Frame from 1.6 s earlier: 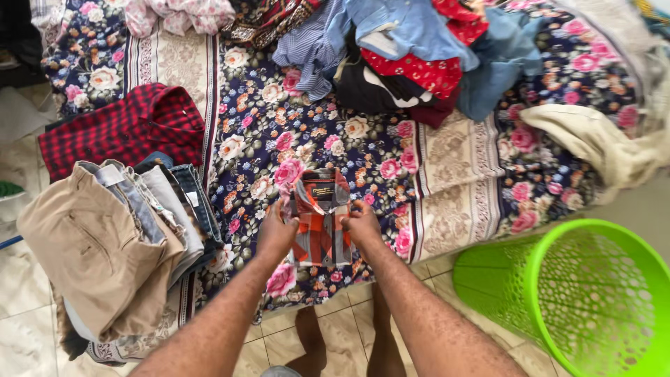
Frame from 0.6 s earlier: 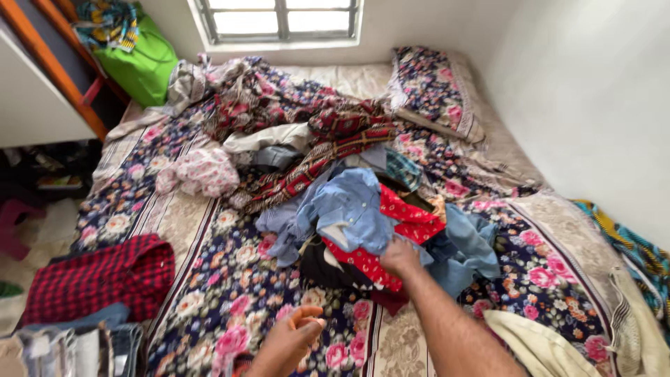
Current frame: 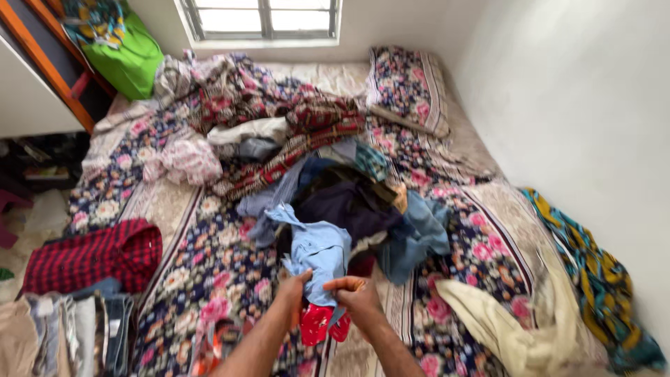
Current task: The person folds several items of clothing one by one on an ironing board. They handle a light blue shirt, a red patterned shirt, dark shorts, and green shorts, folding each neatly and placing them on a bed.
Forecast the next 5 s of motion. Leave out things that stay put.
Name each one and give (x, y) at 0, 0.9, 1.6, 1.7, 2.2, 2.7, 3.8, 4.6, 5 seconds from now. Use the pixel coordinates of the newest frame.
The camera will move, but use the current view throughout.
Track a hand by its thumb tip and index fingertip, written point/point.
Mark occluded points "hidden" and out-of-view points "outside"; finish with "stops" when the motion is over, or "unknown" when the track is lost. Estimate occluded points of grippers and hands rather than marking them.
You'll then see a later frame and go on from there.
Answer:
light blue collared shirt: (317, 254) (399, 211) outside outside outside hidden hidden outside outside
red patterned shirt: (320, 323) (407, 235) (359, 232) (359, 232) hidden hidden hidden hidden hidden
left hand: (311, 270)/(316, 273) (396, 191)/(402, 181) outside/(119, 336) outside unknown
right hand: (338, 293)/(328, 286) (414, 235)/(445, 209) (228, 329)/(217, 316) (121, 360)/(122, 345) outside outside unknown

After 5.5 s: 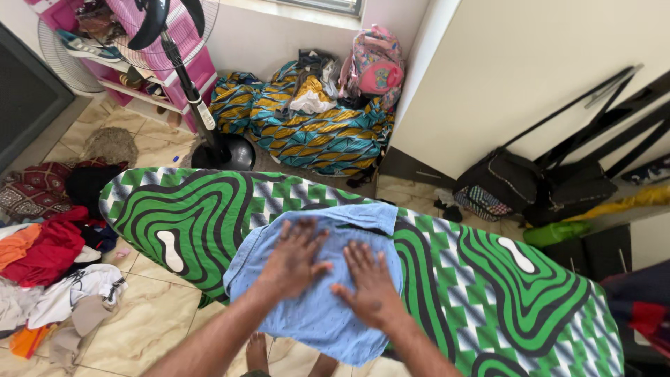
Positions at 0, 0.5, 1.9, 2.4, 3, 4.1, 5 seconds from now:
light blue collared shirt: (319, 281) (304, 251) (309, 229) (296, 227) (296, 222) (304, 225) (307, 219)
left hand: (331, 264)/(328, 227) (278, 179)/(271, 177) (233, 285)/(248, 263) (239, 232)/(242, 228) (245, 214)/(245, 210) (247, 236)/(243, 226) (247, 226)/(246, 224)
right hand: (339, 281)/(351, 245) (372, 231)/(383, 225) (353, 298)/(354, 291) (354, 282)/(351, 274) (353, 262)/(362, 257) (324, 225)/(324, 222) (357, 256)/(362, 241)

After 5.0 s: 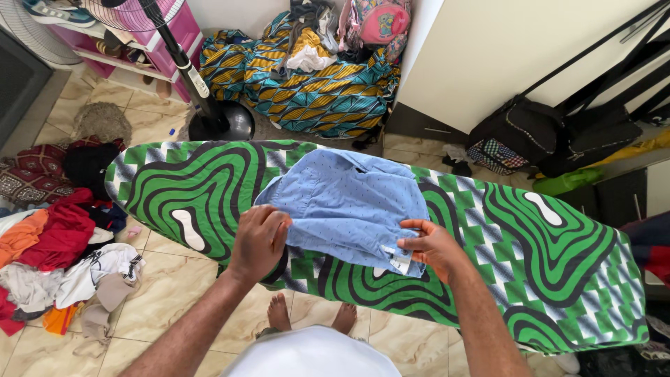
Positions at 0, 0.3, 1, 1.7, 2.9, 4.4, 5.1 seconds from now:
light blue collared shirt: (345, 209) (351, 207) (356, 199) (355, 212) (336, 229) (342, 233) (329, 236)
left hand: (287, 224)/(286, 222) (299, 230)/(305, 221) (357, 245)/(336, 215) (356, 185)/(348, 147) (291, 208)/(300, 201) (286, 202)/(309, 188) (300, 198)/(292, 193)
right hand: (400, 242)/(401, 225) (409, 235)/(418, 216) (383, 248)/(398, 217) (406, 186)/(419, 185) (407, 238)/(402, 230) (342, 264)/(337, 246) (383, 232)/(381, 232)

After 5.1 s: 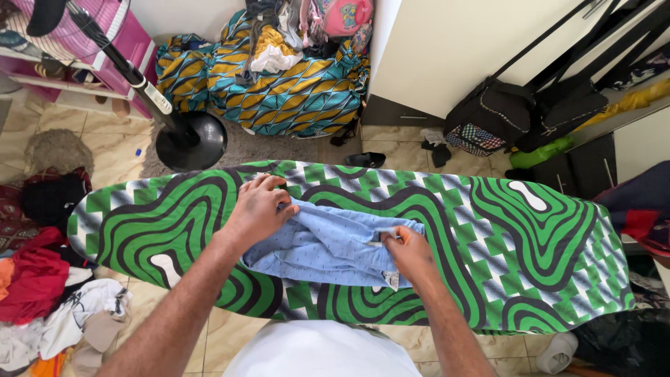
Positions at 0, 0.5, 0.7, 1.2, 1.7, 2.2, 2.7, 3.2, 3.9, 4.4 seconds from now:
light blue collared shirt: (330, 246) (340, 243) (344, 245) (332, 237) (322, 237) (329, 234) (338, 231) (368, 228) (374, 241) (346, 241)
left hand: (296, 211)/(288, 206) (345, 232)/(343, 199) (345, 234)/(338, 198) (388, 234)/(389, 198) (385, 236)/(382, 200) (389, 212)/(383, 187) (382, 229)/(395, 202) (413, 229)/(423, 207) (399, 235)/(419, 215) (359, 214)/(370, 209)
right hand: (383, 235)/(381, 234) (349, 252)/(364, 219) (373, 256)/(390, 223) (424, 223)/(421, 213) (390, 236)/(396, 210) (420, 247)/(438, 245) (395, 250)/(418, 241) (423, 243)/(442, 230) (406, 267)/(454, 221) (357, 267)/(386, 210)

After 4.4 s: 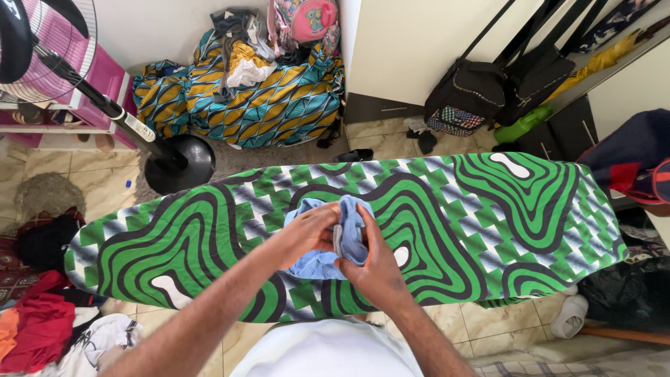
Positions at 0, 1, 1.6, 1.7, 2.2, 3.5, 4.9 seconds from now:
light blue collared shirt: (327, 241) (313, 230) (315, 229) (314, 227) (327, 241) (324, 229) (329, 231)
left hand: (335, 213)/(348, 207) (302, 220)/(285, 196) (298, 242)/(288, 232) (304, 228)/(298, 223) (296, 209)/(286, 200) (306, 229)/(288, 207) (312, 240)/(282, 218)
right hand: (339, 264)/(360, 206) (309, 255)/(321, 215) (303, 281)/(306, 228) (310, 267)/(309, 227) (361, 216)/(363, 210) (371, 204)/(370, 201) (358, 226)/(369, 200)

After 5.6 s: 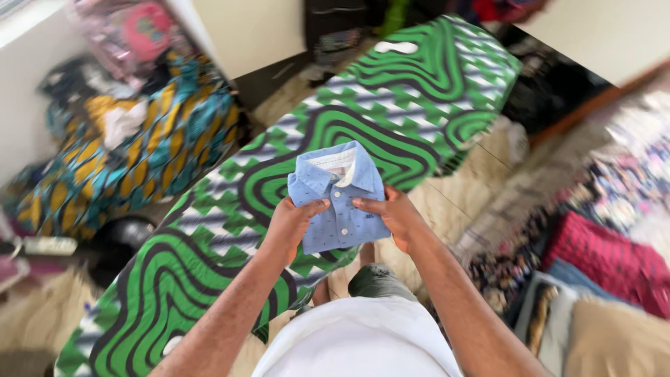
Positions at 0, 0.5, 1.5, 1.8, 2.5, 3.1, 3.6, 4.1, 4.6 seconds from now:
light blue collared shirt: (337, 201) outside outside outside outside stops
left hand: (326, 204)/(327, 195) outside/(511, 362) outside outside outside outside outside outside outside
right hand: (357, 205)/(359, 192) outside outside outside outside outside outside outside outside

